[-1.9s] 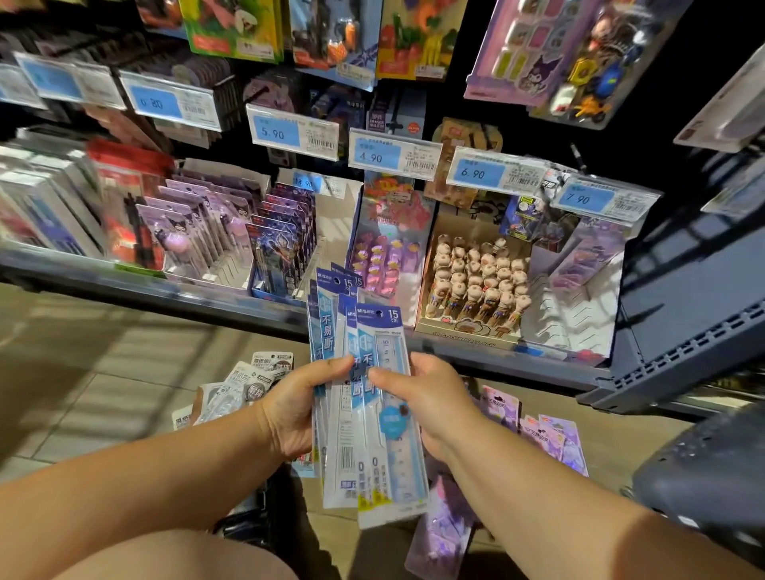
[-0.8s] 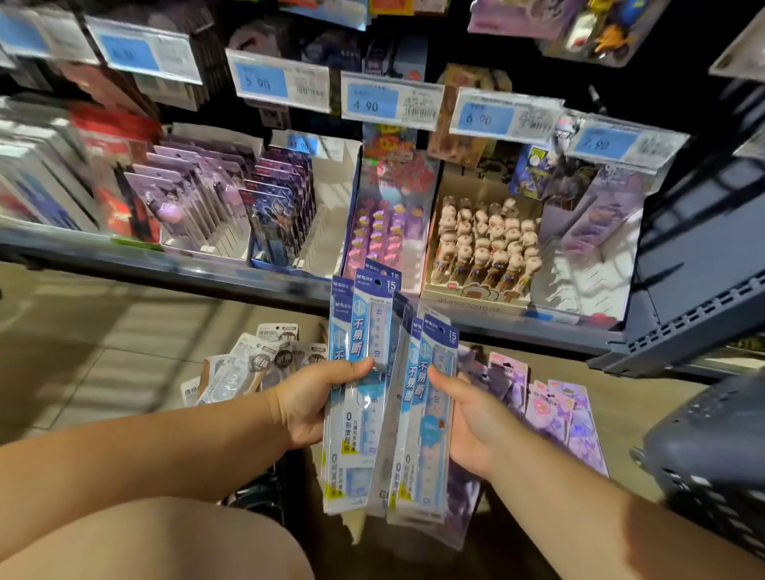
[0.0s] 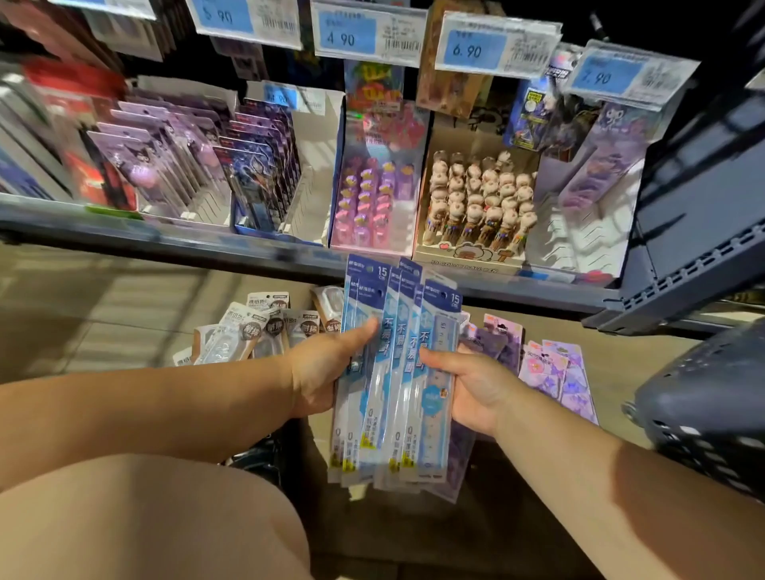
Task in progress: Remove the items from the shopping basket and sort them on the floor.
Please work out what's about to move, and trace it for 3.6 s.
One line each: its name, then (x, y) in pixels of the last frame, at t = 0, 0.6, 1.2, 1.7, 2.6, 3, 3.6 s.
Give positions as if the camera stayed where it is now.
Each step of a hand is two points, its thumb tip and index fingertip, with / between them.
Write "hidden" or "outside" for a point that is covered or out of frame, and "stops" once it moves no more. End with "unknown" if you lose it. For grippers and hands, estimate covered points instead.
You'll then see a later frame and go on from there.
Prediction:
bunch of blue ruler packs: (392, 377) (410, 424) (385, 486) (368, 490) (368, 490) (368, 490) hidden
black shopping basket: (711, 407) (711, 407) (711, 407) (711, 407) (711, 407) outside outside
left hand: (379, 324)/(397, 342) (381, 358)/(383, 364) (350, 426)/(341, 416) (385, 372)/(381, 382) outside outside outside
right hand: (415, 364)/(402, 343) (397, 418)/(391, 392) (389, 447)/(399, 421) (453, 328)/(445, 327) outside outside outside

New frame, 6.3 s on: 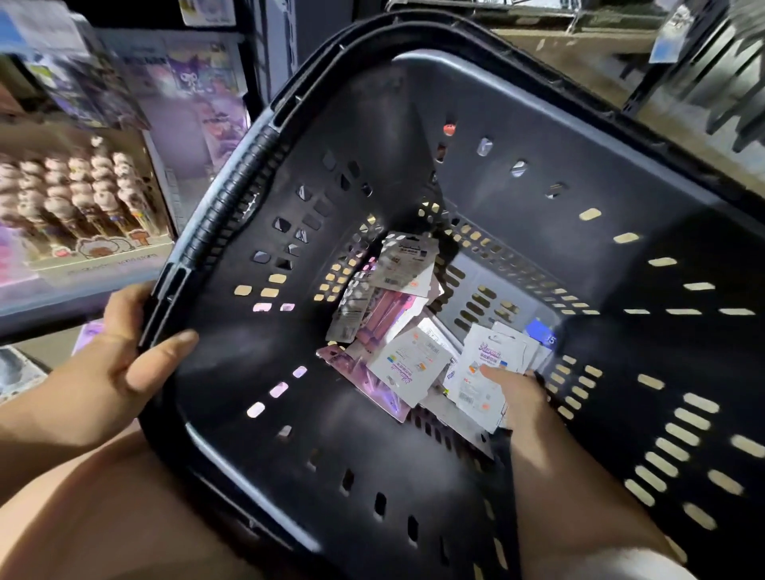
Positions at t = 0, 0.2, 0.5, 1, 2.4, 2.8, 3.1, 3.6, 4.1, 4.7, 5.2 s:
black shopping basket: (466, 311) (434, 298) (422, 290) (409, 296) (407, 303) (426, 312) (446, 330) (496, 355) (510, 352) stops
pink Kuromi eraser pack: (484, 377) (475, 371) (482, 349) (430, 373) (441, 384) (480, 383) (498, 388) (545, 362) (264, 325) outside hidden
few blue ruler packs: (535, 344) (528, 338) (527, 312) (405, 319) (432, 332) (481, 327) (498, 330) (539, 302) hidden hidden hidden
left hand: (202, 349)/(192, 296) (191, 340)/(181, 294) (197, 344)/(194, 299) (194, 337)/(167, 309) (194, 328)/(174, 300) (189, 325)/(174, 294) (191, 319)/(176, 297) (205, 317)/(164, 282) (77, 196)/(223, 281) unknown
right hand: (472, 362)/(489, 372) (466, 356)/(493, 365) (476, 348)/(520, 328) (415, 381)/(427, 351) (425, 378)/(439, 367) (465, 376)/(471, 367) (492, 383)/(494, 370) (545, 350)/(526, 333) (242, 401)/(218, 291) unknown

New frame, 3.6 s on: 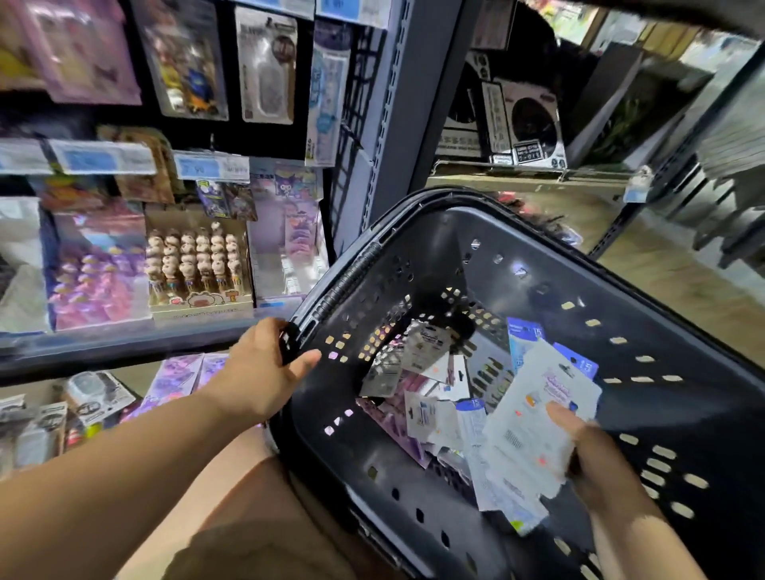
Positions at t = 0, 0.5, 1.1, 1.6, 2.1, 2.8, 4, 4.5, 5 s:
black shopping basket: (508, 389) (515, 362) (515, 362) (515, 362) hidden hidden hidden hidden hidden
pink Kuromi eraser pack: (544, 413) (395, 347) outside outside outside outside outside outside outside
few blue ruler packs: (538, 365) (341, 264) (29, 178) outside outside (7, 551) outside stops
left hand: (316, 350)/(285, 325) (325, 280)/(363, 325) outside/(51, 306) outside outside outside outside outside outside
right hand: (543, 403)/(530, 391) (414, 365)/(366, 329) outside/(67, 245) outside outside outside/(7, 482) outside outside outside

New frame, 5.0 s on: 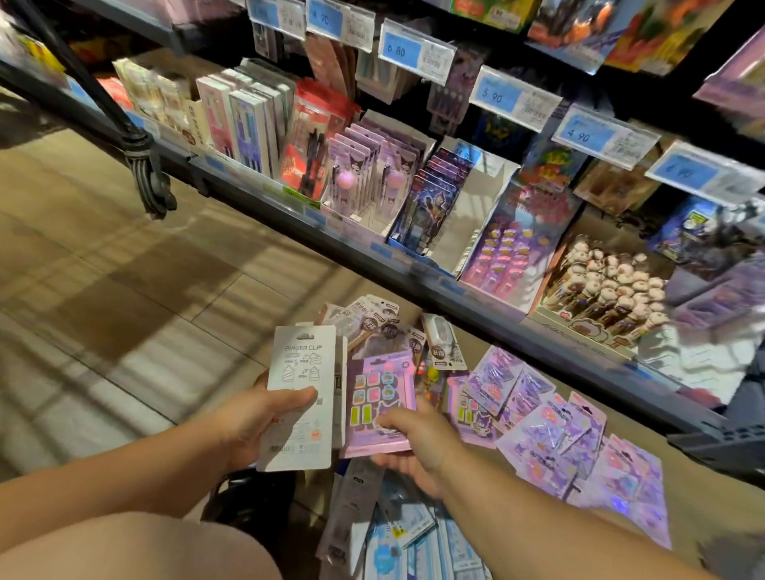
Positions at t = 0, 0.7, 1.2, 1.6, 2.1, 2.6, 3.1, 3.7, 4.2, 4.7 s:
pink Kuromi eraser pack: (380, 404) (475, 395) (481, 406) (485, 395) stops
purple binder clip pack: (299, 397) (328, 388) (348, 378) (368, 370) (366, 347) (337, 362) (301, 389) (328, 371) (500, 370) (661, 424)
correction tape pack: (341, 389) (372, 382) (394, 372) (413, 364) (404, 345) (380, 342) (399, 388) (401, 356) hidden hidden
left hand: (319, 399)/(327, 393) (362, 400)/(351, 371) (373, 389)/(364, 359) (386, 371)/(384, 349) (369, 335)/(362, 325) (362, 342)/(381, 346) (291, 379)/(305, 374) (318, 362)/(333, 357) (451, 393)/(453, 395) (581, 376)/(570, 393)
right hand: (375, 421)/(378, 398) (481, 410)/(481, 402) (494, 418)/(491, 417) (409, 340)/(394, 347) (405, 316)/(373, 328) (364, 359)/(397, 325) (400, 395)/(402, 382) (335, 390)/(334, 382) (489, 401)/(493, 396) (646, 393)/(633, 398)

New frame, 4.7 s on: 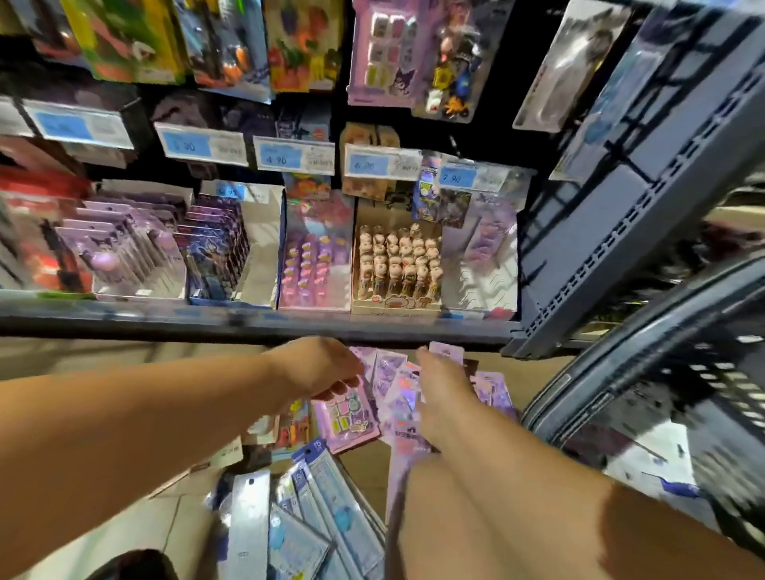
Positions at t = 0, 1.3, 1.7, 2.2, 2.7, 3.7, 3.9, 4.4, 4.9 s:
black shopping basket: (663, 407) outside outside outside (758, 501) (763, 502) (758, 496) stops
pair of blue ruler packs: hidden (719, 574) outside (664, 521) (651, 503) (725, 537) (731, 552) (713, 548) (687, 504)
stack of white-backed eraser packs: hidden (656, 512) (656, 512) hidden hidden outside outside (753, 542) (727, 509)
left hand: (359, 362)/(358, 379) (609, 405)/(565, 359) (607, 407)/(561, 361) (607, 417)/(565, 378) (600, 415)/(563, 369) (627, 424)/(564, 367) (611, 415)/(565, 364) (625, 425)/(566, 372) (631, 428)/(571, 370)
right hand: (421, 346)/(419, 354) outside outside (661, 539)/(645, 529) (643, 498)/(640, 514) (711, 542)/(725, 539) (725, 570)/(734, 557) (707, 563)/(704, 550) (681, 522)/(677, 513)

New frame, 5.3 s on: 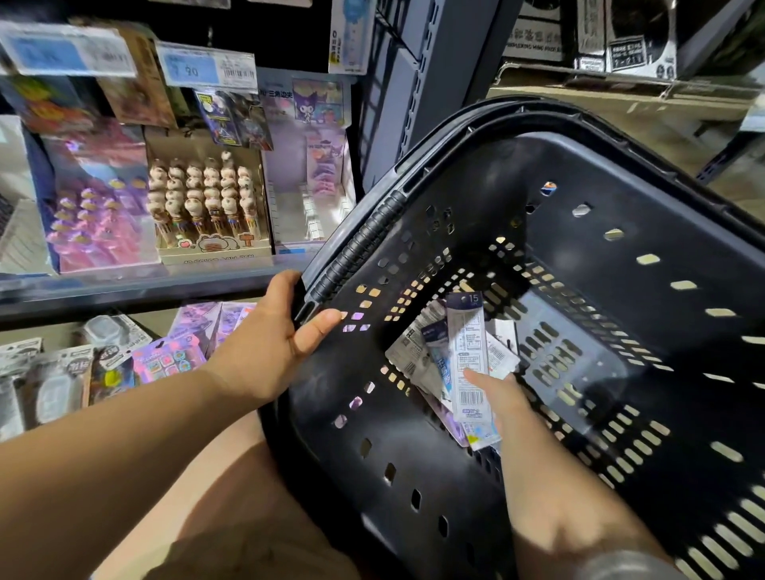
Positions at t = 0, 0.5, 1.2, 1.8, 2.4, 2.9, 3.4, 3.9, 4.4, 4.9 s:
black shopping basket: (526, 347) (527, 350) (553, 350) (404, 295) (404, 295) (404, 295) hidden hidden hidden hidden
pair of blue ruler packs: (469, 371) (457, 366) (520, 323) (120, 205) outside outside outside outside outside outside
stack of white-backed eraser packs: (496, 356) (490, 354) (575, 325) (325, 225) outside outside outside outside outside outside
left hand: (338, 311)/(317, 265) (339, 312)/(321, 271) (344, 294)/(305, 260) (158, 195)/(151, 144) outside outside outside outside outside outside
right hand: (460, 374)/(475, 369) (449, 370)/(475, 363) (510, 350)/(512, 316) (193, 277)/(229, 200) outside outside outside outside outside outside

